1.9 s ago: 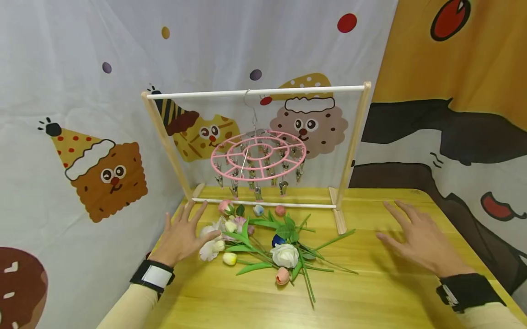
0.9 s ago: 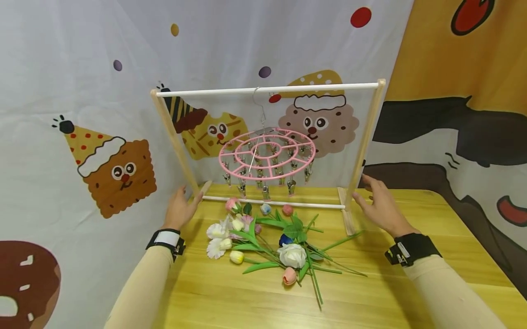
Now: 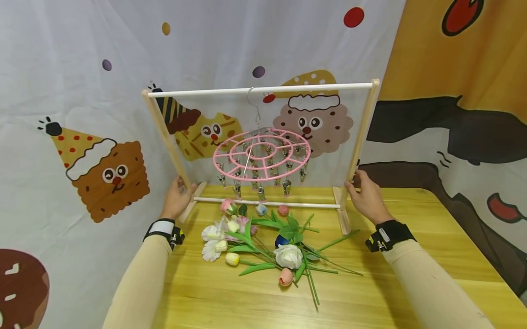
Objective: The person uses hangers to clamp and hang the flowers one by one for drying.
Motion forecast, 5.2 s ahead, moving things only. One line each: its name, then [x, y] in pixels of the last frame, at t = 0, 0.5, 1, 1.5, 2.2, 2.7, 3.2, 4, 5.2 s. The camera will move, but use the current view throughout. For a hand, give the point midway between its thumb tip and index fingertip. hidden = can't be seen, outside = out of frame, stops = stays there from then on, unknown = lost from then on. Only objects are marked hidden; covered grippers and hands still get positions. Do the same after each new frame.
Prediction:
wooden rack with white rails: [261, 90] [263, 90] [271, 90] [281, 91] [294, 90] [302, 89] [309, 89] [318, 90] [319, 90]
pink round clip hanger: [262, 156] [264, 157] [270, 157] [281, 159] [292, 159] [298, 159] [306, 159] [311, 162] [313, 163]
left hand: [187, 180] [189, 181] [191, 185] [195, 185] [202, 186] [208, 185] [211, 186] [215, 189] [217, 194]
right hand: [353, 176] [355, 179] [363, 180] [373, 181] [382, 185] [388, 184] [395, 184] [402, 187] [410, 195]

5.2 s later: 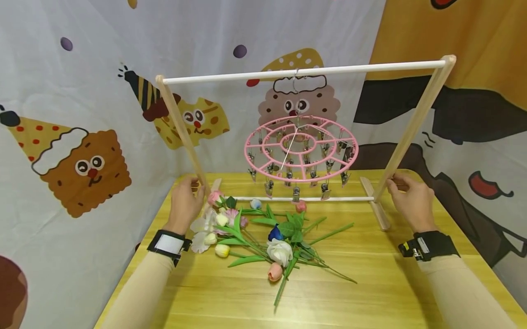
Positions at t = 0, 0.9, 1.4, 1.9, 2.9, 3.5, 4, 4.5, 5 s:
coral pink rose: [301, 207] [301, 207] [301, 207] [301, 207] [335, 212] [351, 216] [302, 213] [312, 209] [306, 210]
left hand: [203, 184] [272, 250] [292, 282] [286, 275] [286, 243] [280, 225] [273, 218] [268, 214] [281, 214]
right hand: [396, 179] [364, 206] [342, 220] [324, 233] [303, 231] [310, 217] [309, 219] [322, 217] [315, 219]

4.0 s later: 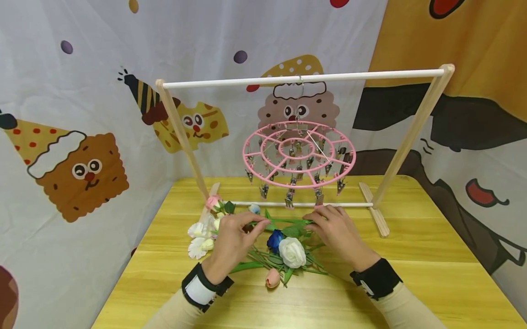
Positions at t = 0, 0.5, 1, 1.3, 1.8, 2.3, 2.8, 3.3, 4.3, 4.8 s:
coral pink rose: [305, 222] [312, 219] [306, 220] [306, 220] [306, 217] [315, 218] [318, 220] [312, 217] [308, 215] [307, 215]
left hand: [272, 223] [267, 220] [280, 220] [282, 216] [278, 211] [283, 212] [286, 211] [287, 212] stops
right hand: [309, 224] [321, 223] [314, 224] [310, 221] [315, 210] [316, 202] [315, 200] [312, 198] [306, 199] [305, 200]

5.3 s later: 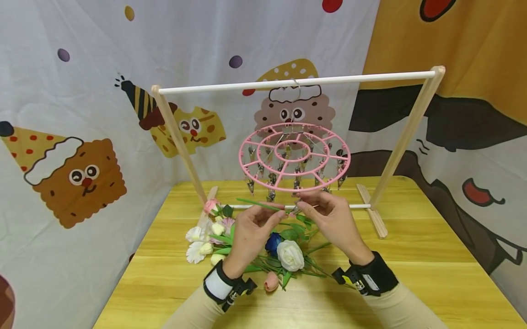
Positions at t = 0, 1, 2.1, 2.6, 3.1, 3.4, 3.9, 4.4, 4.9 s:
coral pink rose: [306, 219] [322, 222] [341, 214] [343, 208] [342, 201] [334, 199] [323, 192] [326, 199] [326, 199]
left hand: [287, 213] [283, 221] [272, 234] [266, 239] [263, 245] [261, 248] [261, 252] [264, 253] [269, 250]
right hand: [302, 202] [314, 201] [335, 190] [342, 183] [349, 177] [349, 176] [349, 189] [331, 218] [321, 231]

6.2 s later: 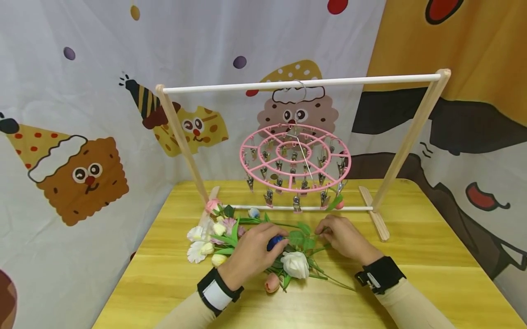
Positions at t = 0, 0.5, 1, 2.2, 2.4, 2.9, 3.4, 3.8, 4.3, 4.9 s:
white rose with leafy stem: [295, 262] [284, 260] [275, 258] [258, 242] [251, 240] [247, 253] [263, 251] [273, 250] [282, 248] [287, 246]
left hand: [291, 240] [297, 239] [297, 231] [273, 242] [265, 240] [265, 233] [274, 232] [281, 231] [286, 228] [288, 225]
right hand: [322, 236] [318, 232] [310, 235] [315, 214] [317, 212] [311, 209] [310, 206] [309, 204] [306, 207] [303, 207]

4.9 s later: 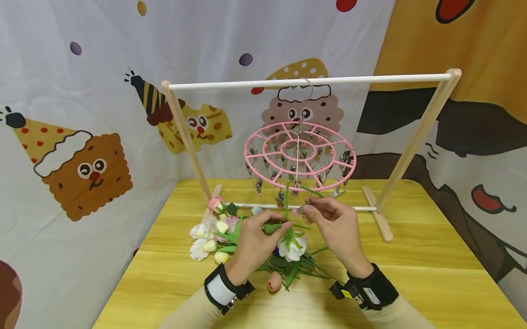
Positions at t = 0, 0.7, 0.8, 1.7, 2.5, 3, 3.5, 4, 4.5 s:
white rose with leafy stem: [291, 245] [298, 241] [299, 241] [305, 242] [308, 239] [315, 233] [322, 230] [331, 225] [338, 217]
left hand: [293, 224] [297, 221] [297, 221] [301, 222] [304, 225] [303, 228] [297, 231] [284, 234] [275, 237]
right hand: [308, 207] [311, 205] [311, 205] [307, 206] [309, 206] [316, 205] [325, 202] [334, 196] [342, 190]

